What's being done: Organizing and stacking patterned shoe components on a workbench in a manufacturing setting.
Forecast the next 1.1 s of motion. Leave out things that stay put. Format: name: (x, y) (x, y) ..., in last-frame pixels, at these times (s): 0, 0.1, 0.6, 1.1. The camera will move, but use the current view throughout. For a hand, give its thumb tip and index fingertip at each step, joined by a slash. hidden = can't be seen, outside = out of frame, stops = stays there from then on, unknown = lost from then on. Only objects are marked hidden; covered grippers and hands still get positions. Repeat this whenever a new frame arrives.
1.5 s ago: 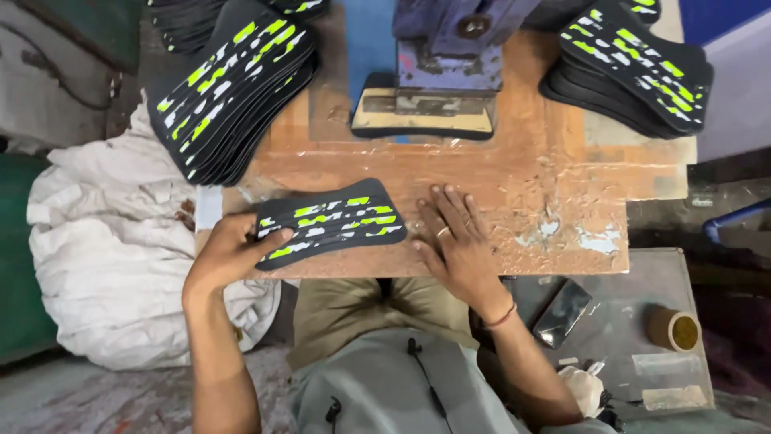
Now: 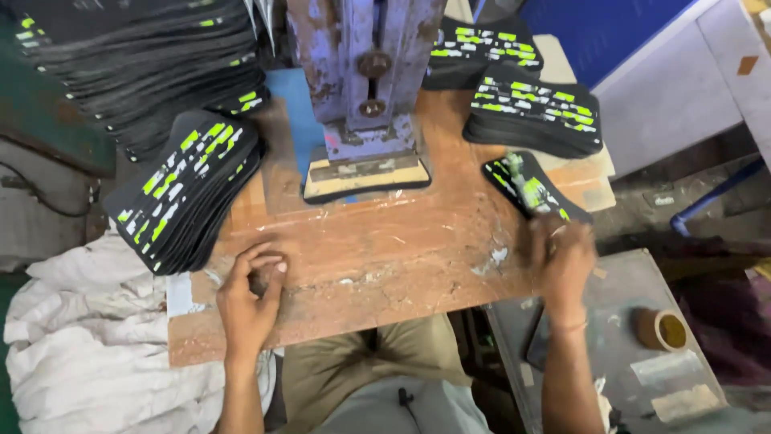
black shoe panel with green and white pattern: (366, 187) (366, 187) (369, 192) (294, 308)
black shoe panel with green and white pattern: (534, 190) (462, 232) (442, 258) (426, 195)
left hand: (281, 265)/(267, 248) (283, 258)/(262, 232) (318, 206)/(314, 187) (260, 326)/(260, 327)
right hand: (528, 235)/(531, 229) (486, 270)/(483, 265) (416, 284)/(426, 267) (370, 248)/(394, 193)

